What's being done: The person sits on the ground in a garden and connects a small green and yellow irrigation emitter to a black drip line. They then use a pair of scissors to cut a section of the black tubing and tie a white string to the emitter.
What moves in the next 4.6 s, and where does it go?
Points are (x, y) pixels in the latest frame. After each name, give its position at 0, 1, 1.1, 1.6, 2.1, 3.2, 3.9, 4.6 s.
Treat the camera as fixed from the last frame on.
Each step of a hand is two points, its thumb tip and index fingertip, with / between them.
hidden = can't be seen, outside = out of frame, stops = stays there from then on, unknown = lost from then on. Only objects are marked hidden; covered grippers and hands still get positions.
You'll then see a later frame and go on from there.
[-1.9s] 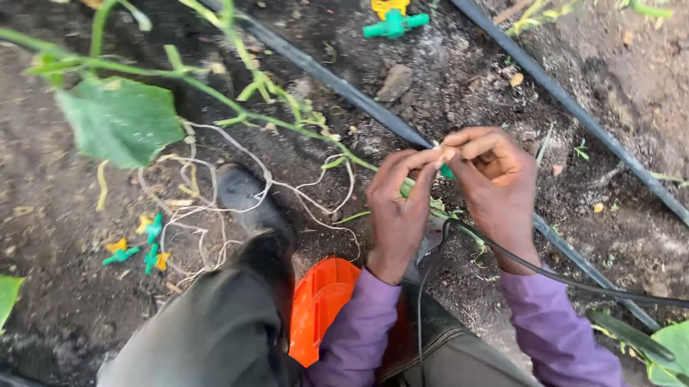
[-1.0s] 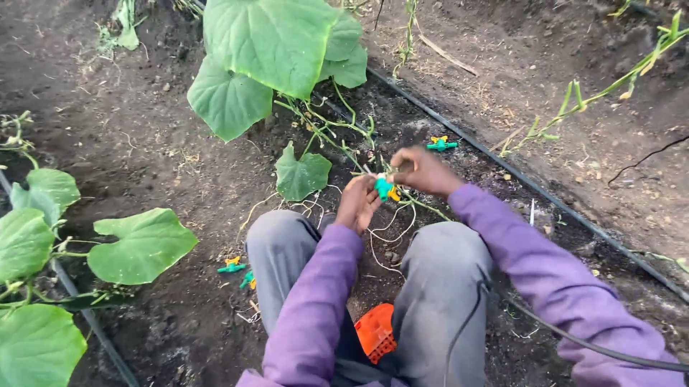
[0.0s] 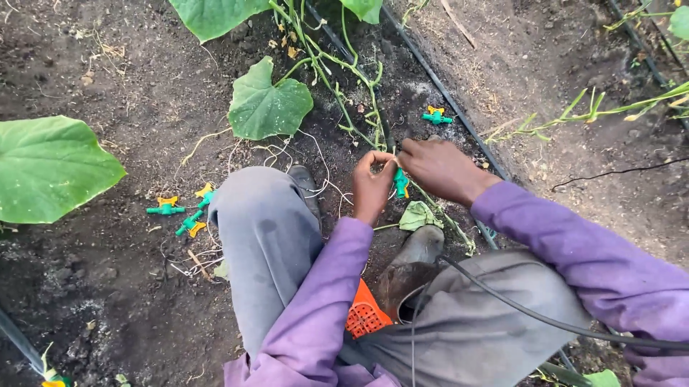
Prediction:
green and yellow irrigation valve: (402, 183) (402, 201) (402, 202) (404, 200) (402, 200) (423, 184) (424, 181) (425, 176)
black drip tube: (382, 116) (386, 131) (386, 132) (393, 130) (396, 130) (400, 70) (387, 70) (380, 64)
short white string: (396, 162) (402, 176) (402, 180) (405, 179) (403, 180) (424, 165) (423, 161) (428, 159)
left hand: (395, 165)/(395, 161) (402, 184)/(401, 182) (405, 185)/(402, 181) (406, 177)/(402, 176) (401, 178)/(402, 178) (421, 157)/(419, 167) (424, 158)/(414, 161) (428, 162)/(418, 158)
right hand: (410, 163)/(409, 162) (406, 174)/(404, 179) (403, 174)/(403, 178) (410, 163)/(407, 159) (414, 172)/(419, 171) (436, 161)/(452, 174) (435, 162)/(453, 174) (440, 160)/(459, 172)

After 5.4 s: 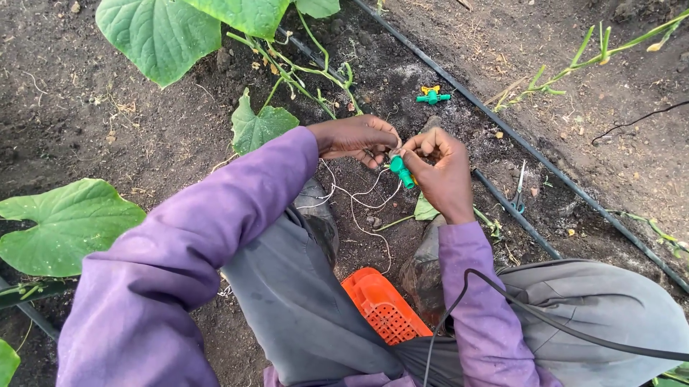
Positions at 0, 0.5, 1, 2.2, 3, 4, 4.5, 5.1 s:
green and yellow irrigation valve: (401, 170) (401, 170) (399, 163) (391, 158) (389, 154) (377, 173) (368, 176) (364, 179)
black drip tube: (327, 71) (327, 73) (328, 71) (340, 59) stops
short white string: (396, 152) (396, 152) (394, 144) (393, 134) (387, 139) (377, 156) (371, 160) (367, 162)
left hand: (405, 146)/(399, 152) (403, 148)/(400, 154) (399, 139)/(395, 148) (380, 144)/(386, 139) (374, 142)/(370, 141) (378, 154)/(375, 155) (370, 155)/(368, 153) (362, 160)/(362, 158)
right hand: (403, 154)/(424, 160) (403, 152)/(424, 166) (405, 150)/(420, 167) (393, 133)/(403, 124) (397, 135)/(410, 141) (386, 162)/(398, 164) (379, 166)/(390, 170) (376, 171)/(386, 175)

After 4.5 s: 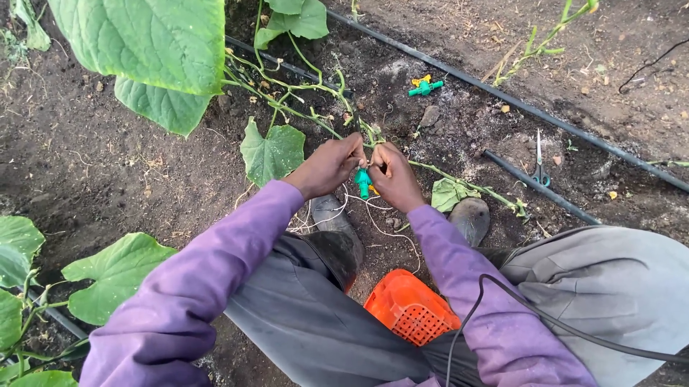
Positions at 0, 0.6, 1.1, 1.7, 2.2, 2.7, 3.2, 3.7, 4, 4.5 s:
green and yellow irrigation valve: (364, 182) (362, 185) (364, 186) (362, 185) (360, 185) (360, 187) (372, 188) (370, 192) stops
black drip tube: (317, 81) (314, 80) (314, 83) (313, 84) (315, 88) (327, 108) (342, 125) (348, 133) stops
left hand: (359, 162)/(357, 160) (354, 168)/(354, 166) (366, 158)/(359, 150) (358, 171)/(360, 167) (360, 168)/(357, 170) (363, 167)/(362, 167) (370, 169)/(369, 167) (370, 171)/(367, 174) (371, 175)/(367, 175) (363, 176)/(362, 174)
right hand: (375, 169)/(384, 171) (374, 174)/(383, 176) (374, 176)/(382, 179) (372, 174)/(382, 177) (370, 174)/(376, 179) (366, 177)/(364, 180) (371, 166)/(380, 175) (370, 176)/(374, 184) (369, 175)/(374, 184) (369, 182)/(378, 172)

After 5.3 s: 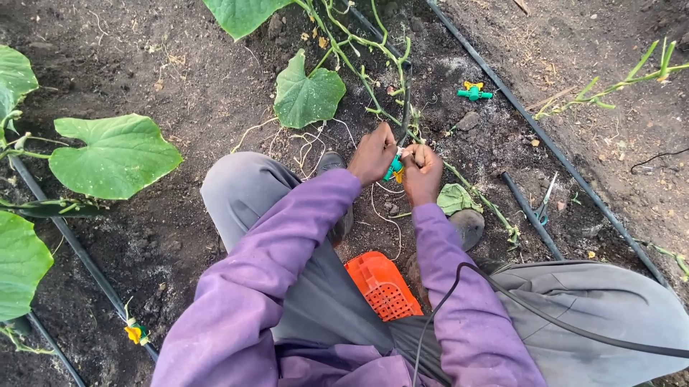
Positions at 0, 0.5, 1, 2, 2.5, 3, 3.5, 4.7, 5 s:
green and yellow irrigation valve: (394, 168) (395, 165) (393, 167) (387, 176) (389, 181) (394, 183) (396, 184) stops
short white string: (401, 152) (399, 150) (399, 150) hidden hidden (397, 165) (399, 165) (403, 170) (401, 171)
left hand: (394, 148)/(391, 149) (397, 149)/(396, 147) (394, 150)/(397, 151) (387, 154)/(395, 160) (391, 164)/(394, 166) (393, 168)/(392, 169) (394, 168)/(393, 170) (397, 172)/(393, 173) (396, 173)/(392, 175)
right hand: (403, 154)/(421, 169) (405, 153)/(424, 166) (404, 152)/(411, 167) (395, 160)/(398, 172) (399, 165)/(402, 173) (403, 162)/(405, 169) (398, 163)/(412, 163) (400, 168)/(425, 156) (405, 173)/(417, 161)

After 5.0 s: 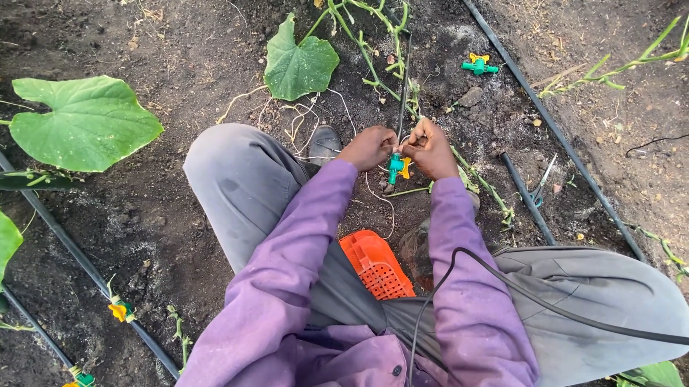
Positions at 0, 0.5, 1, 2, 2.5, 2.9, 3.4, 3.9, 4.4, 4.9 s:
green and yellow irrigation valve: (396, 167) (400, 169) (402, 169) (410, 164) (413, 164) (403, 165) (401, 163) (403, 164) (400, 163) (398, 161)
left hand: (393, 151)/(389, 153) (394, 151)/(395, 153) (399, 147)/(400, 149) (404, 144)/(402, 152) (403, 150)/(403, 151) (401, 150)/(403, 150) (401, 151)/(400, 151) (404, 150)/(403, 152) (402, 149)/(399, 150) (402, 141)/(397, 145)
right hand: (402, 151)/(417, 138) (404, 153)/(415, 146) (400, 159)/(405, 158) (408, 154)/(413, 159) (409, 155)/(414, 158) (408, 154)/(413, 157) (408, 154)/(413, 156) (407, 154)/(412, 156) (412, 153)/(418, 152) (405, 145)/(413, 150)

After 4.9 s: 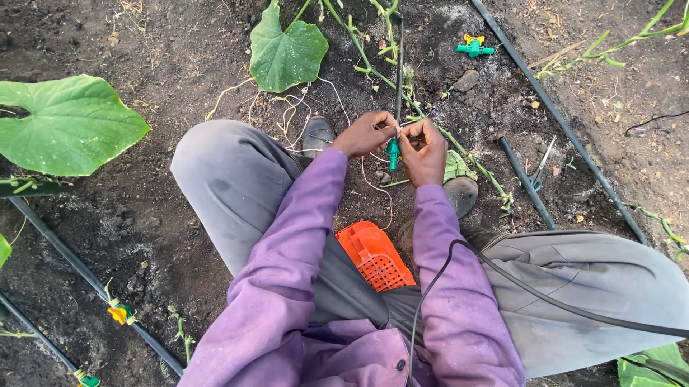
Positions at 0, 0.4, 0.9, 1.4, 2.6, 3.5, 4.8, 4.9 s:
short white string: (398, 130) (401, 132) (395, 138) (397, 134) (402, 132) hidden (393, 145) (393, 146)
left hand: (397, 131)/(392, 134) (397, 135)/(398, 131) (390, 144)/(388, 143) (388, 138)/(385, 141) (401, 130)/(401, 126) (393, 136)/(394, 136) (389, 147)/(387, 149) (389, 146)/(387, 148)
right hand: (400, 134)/(408, 140) (407, 131)/(419, 135) (406, 136)/(417, 138) (406, 136)/(414, 143) (408, 133)/(423, 136) (398, 134)/(404, 148) (400, 138)/(414, 145) (398, 138)/(414, 143)

